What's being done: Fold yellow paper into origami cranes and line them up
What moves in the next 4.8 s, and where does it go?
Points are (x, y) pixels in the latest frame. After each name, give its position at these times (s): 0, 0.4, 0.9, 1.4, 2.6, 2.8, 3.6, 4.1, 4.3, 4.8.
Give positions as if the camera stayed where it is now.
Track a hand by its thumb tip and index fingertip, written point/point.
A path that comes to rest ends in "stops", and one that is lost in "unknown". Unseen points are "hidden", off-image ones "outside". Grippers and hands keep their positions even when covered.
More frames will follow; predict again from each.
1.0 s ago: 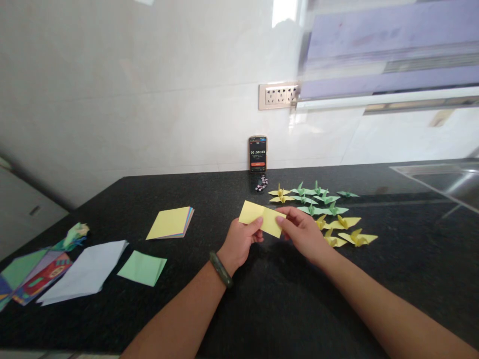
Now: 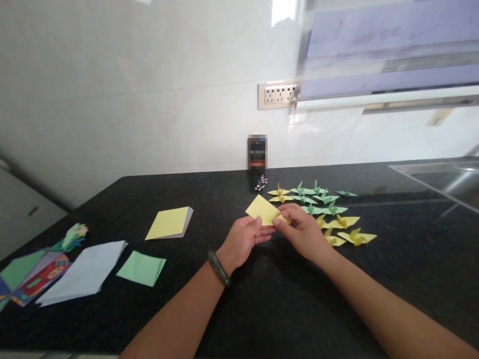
left hand: (265, 217)/(273, 219) (268, 220)/(275, 223) (270, 220)/(276, 223) (280, 231)/(279, 226) (272, 223)/(275, 230) (272, 223)/(274, 231) (273, 224)/(275, 230) (275, 227)/(276, 226) (275, 227)/(275, 226) (275, 226)/(275, 230)

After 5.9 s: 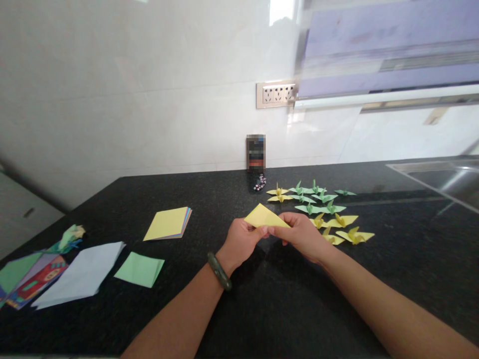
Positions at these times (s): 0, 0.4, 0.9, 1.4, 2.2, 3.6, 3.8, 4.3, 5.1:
folded yellow origami paper: (265, 217) (265, 218) (267, 221) (272, 224) (279, 216) (261, 219) (269, 218) stops
left hand: (271, 229)/(272, 232) (270, 229)/(270, 236) (273, 232)/(270, 239) (261, 220)/(260, 226) (261, 219)/(258, 233) (268, 223)/(266, 219) (266, 217)/(272, 221) (269, 226)/(267, 223) (262, 215)/(262, 225)
right hand: (269, 229)/(275, 234) (273, 229)/(282, 236) (276, 228)/(280, 231) (265, 237)/(273, 247) (270, 225)/(275, 233) (273, 227)/(269, 213) (272, 222)/(277, 227) (275, 217)/(282, 222) (280, 229)/(265, 230)

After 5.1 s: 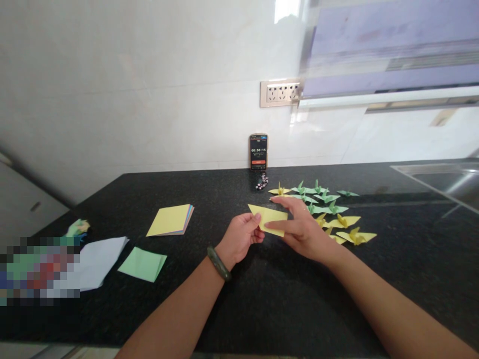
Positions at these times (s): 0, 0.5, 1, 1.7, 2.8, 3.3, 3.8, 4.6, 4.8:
left hand: (264, 214)/(263, 224) (268, 221)/(270, 216) (274, 226)/(276, 219) (271, 222)/(271, 222) (277, 230)/(276, 224) (280, 233)/(279, 227) (284, 236)/(280, 231) (278, 229)/(277, 236) (277, 229)/(277, 236)
right hand: (282, 228)/(267, 228) (278, 226)/(269, 225) (279, 218)/(279, 220) (279, 221)/(279, 224) (279, 218)/(279, 221) stops

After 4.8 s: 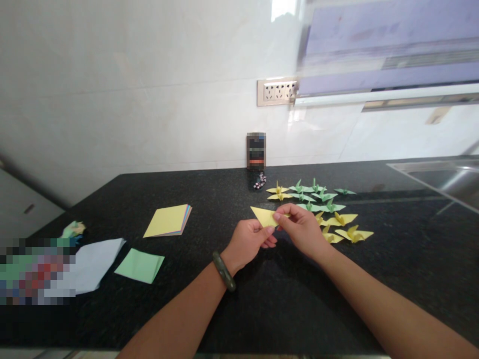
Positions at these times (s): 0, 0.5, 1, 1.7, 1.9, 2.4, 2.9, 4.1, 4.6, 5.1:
folded yellow origami paper: (267, 216) (268, 216) (270, 216) (269, 215) (267, 218) (265, 217) (263, 215) (268, 209) (276, 219) (285, 231)
left hand: (274, 228)/(275, 235) (274, 229)/(275, 236) (264, 212)/(272, 231) (277, 227)/(277, 235) (276, 226)/(276, 233) (274, 223)/(274, 232) (270, 220)/(270, 230) (269, 221)/(268, 231) (273, 231)/(272, 239) (278, 242)/(274, 252)
right hand: (275, 215)/(277, 218) (274, 215)/(276, 213) (275, 213)/(276, 217) (276, 213)/(276, 217) (273, 217)/(274, 216) (270, 222)/(274, 229) (285, 202)/(282, 214) (279, 211)/(285, 220) (276, 215)/(282, 225) (275, 234)/(283, 236)

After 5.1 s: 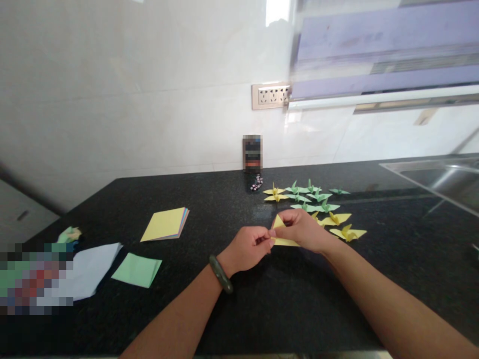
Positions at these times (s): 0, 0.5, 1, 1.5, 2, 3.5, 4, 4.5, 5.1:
folded yellow origami paper: (281, 231) (272, 220) (268, 222) stops
left hand: (275, 242)/(271, 252) (270, 230)/(268, 238) (261, 218)/(262, 228) (262, 220)/(264, 231) (262, 220)/(264, 231) (263, 220)/(265, 233) (261, 218)/(263, 224) stops
right hand: (271, 235)/(280, 236) (274, 222)/(277, 228) (274, 214)/(269, 222) (272, 221)/(266, 222) (272, 220)/(266, 224) (272, 225)/(271, 218) (273, 222)/(270, 220) stops

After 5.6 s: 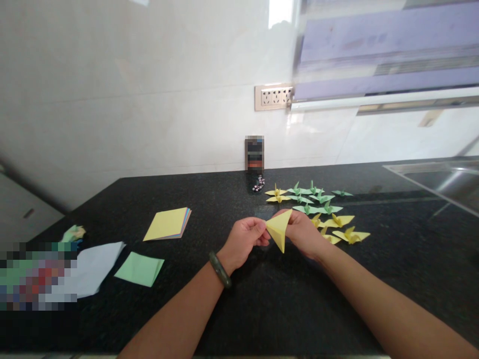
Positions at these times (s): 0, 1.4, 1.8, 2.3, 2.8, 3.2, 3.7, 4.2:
folded yellow origami paper: (279, 228) (279, 235) (272, 238) (275, 237) (267, 234) (265, 224) (273, 217) (273, 222)
left hand: (268, 224)/(268, 232) (276, 230)/(280, 235) (263, 218)/(271, 226) (268, 223)/(270, 224) (261, 219)/(258, 216) (258, 215)/(253, 211) (272, 227)/(269, 223) (271, 228)/(269, 237)
right hand: (272, 230)/(270, 224) (274, 230)/(267, 226) (274, 236)/(262, 234) (280, 232)/(266, 229) (270, 248)/(256, 225) (267, 229)/(274, 233) (275, 215)/(278, 217) (275, 216)/(277, 221)

